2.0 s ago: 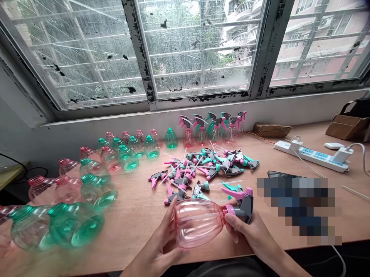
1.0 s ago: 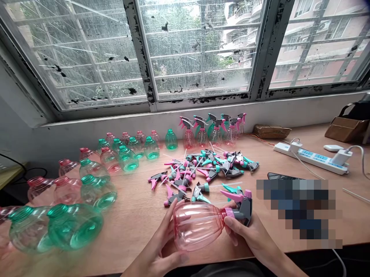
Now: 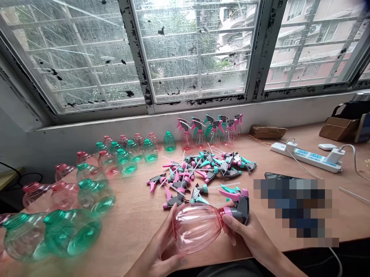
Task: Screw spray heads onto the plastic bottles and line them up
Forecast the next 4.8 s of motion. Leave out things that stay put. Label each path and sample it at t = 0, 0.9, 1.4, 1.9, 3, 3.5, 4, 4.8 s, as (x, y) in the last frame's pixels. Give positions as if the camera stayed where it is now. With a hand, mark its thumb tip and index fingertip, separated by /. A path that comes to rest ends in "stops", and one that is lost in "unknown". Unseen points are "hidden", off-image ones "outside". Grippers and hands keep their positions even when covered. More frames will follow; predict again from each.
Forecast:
pink and grey spray head: (239, 206) (241, 208) (242, 208) (242, 208) (242, 209) (241, 210) (241, 210) (243, 214)
right hand: (223, 213)/(222, 213) (223, 215)/(222, 214) (224, 215)/(223, 215) (224, 214)/(225, 215) (224, 214)/(224, 217) (222, 216)/(222, 219) (223, 216)/(222, 217) (222, 224)/(220, 221)

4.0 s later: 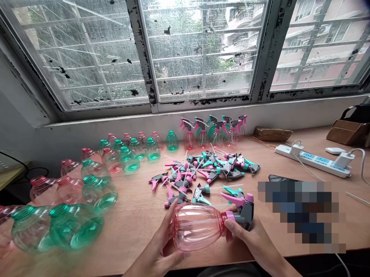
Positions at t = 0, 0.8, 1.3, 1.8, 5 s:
pink plastic bottle: (198, 227) (197, 229) (202, 241) (205, 242) hidden
left hand: (187, 251)/(176, 200) (179, 247)/(178, 204) (185, 259)/(191, 241) outside/(180, 229) (197, 259)/(192, 211)
right hand: (226, 217)/(224, 218) (225, 225)/(222, 222) (227, 217)/(230, 236) (230, 222)/(230, 227) unknown

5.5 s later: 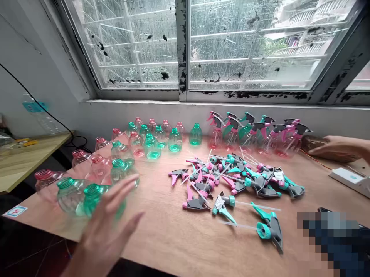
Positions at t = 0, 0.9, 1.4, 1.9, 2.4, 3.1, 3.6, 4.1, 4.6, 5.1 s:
green plastic bottle: (103, 202) (203, 237) (202, 219) (197, 217) (213, 231) (227, 237) (217, 235) (219, 232) (224, 234) (223, 236)
teal and grey spray head: (272, 226) (264, 222) (288, 242) (286, 230) (300, 236) (293, 257) (283, 266) (279, 266) (288, 270) (287, 273)
left hand: (139, 211)/(136, 184) (209, 260)/(201, 208) (201, 230)/(195, 202) (197, 226)/(183, 198) (208, 248)/(199, 206) (225, 256)/(212, 207) (216, 266)/(204, 203) (216, 273)/(198, 198) (216, 267)/(200, 199) (217, 275)/(204, 200)

